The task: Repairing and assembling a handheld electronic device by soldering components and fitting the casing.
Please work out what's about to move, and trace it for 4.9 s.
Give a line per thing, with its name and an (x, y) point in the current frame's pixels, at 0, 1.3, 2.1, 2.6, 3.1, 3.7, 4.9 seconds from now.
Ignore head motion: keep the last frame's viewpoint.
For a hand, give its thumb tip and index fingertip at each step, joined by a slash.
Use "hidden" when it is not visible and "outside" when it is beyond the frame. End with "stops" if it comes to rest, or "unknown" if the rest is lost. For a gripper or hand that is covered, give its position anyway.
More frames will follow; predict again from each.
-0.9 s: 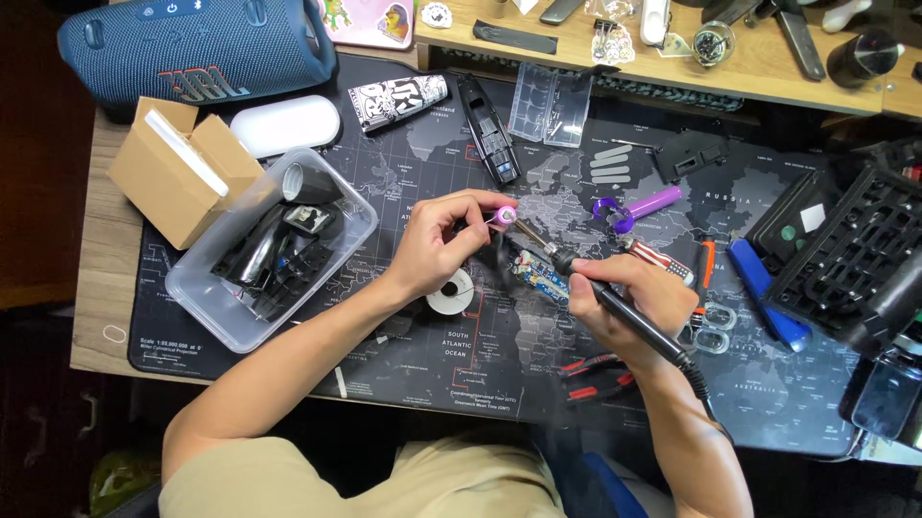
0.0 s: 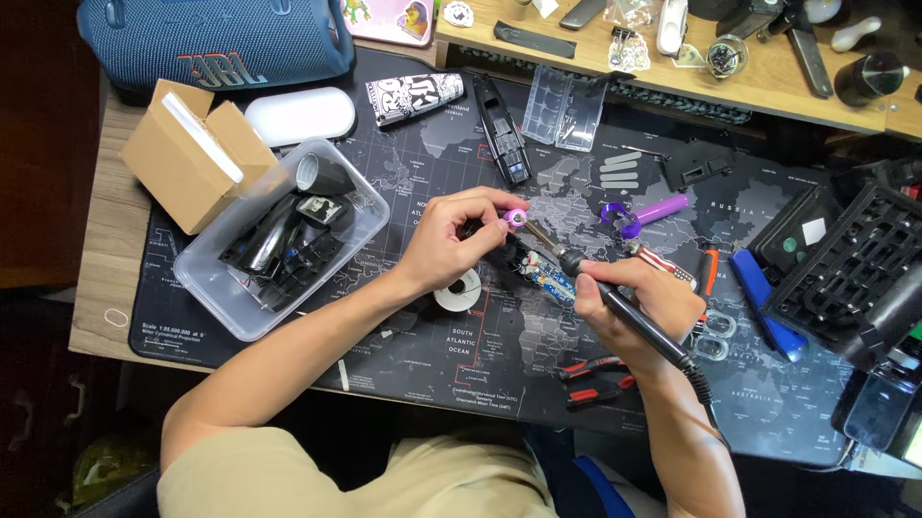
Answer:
black soldering iron: (617, 301) (611, 304) (610, 303) (609, 304) (607, 304) (606, 305) (651, 287)
right hand: (577, 271)/(589, 271) (574, 274)/(584, 274) (575, 272)/(585, 271) (575, 275)/(586, 274) (572, 275)/(581, 274) (573, 275)/(582, 276) (619, 265)/(625, 264)

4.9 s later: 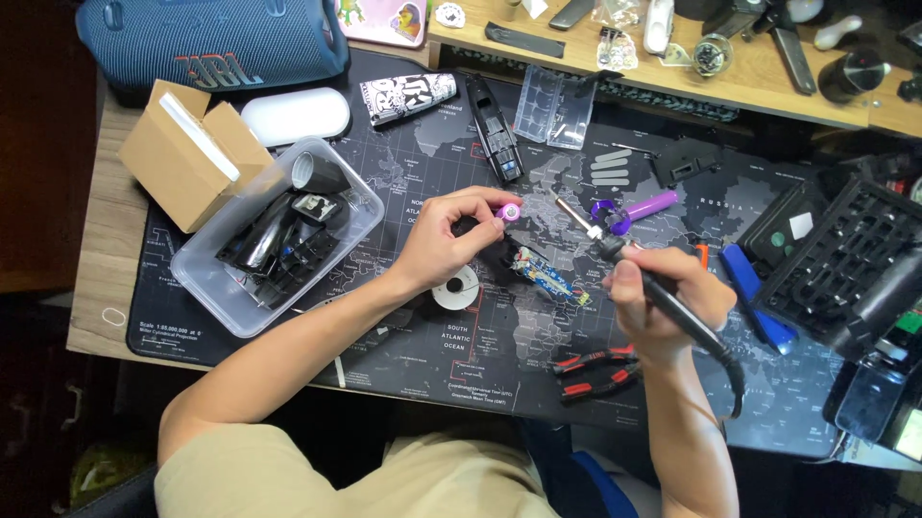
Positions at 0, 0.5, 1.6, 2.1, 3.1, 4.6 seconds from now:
black soldering iron: (644, 279) (674, 276) (641, 279) (624, 276) (622, 275) (615, 276)
left hand: (503, 222)/(499, 239) (485, 234)/(475, 238) (499, 225)/(495, 233) stops
right hand: (613, 258)/(619, 257) (651, 253)/(651, 252) (606, 256)/(610, 256) (588, 252)/(595, 253) (590, 251)/(599, 254) (586, 258)/(592, 251)

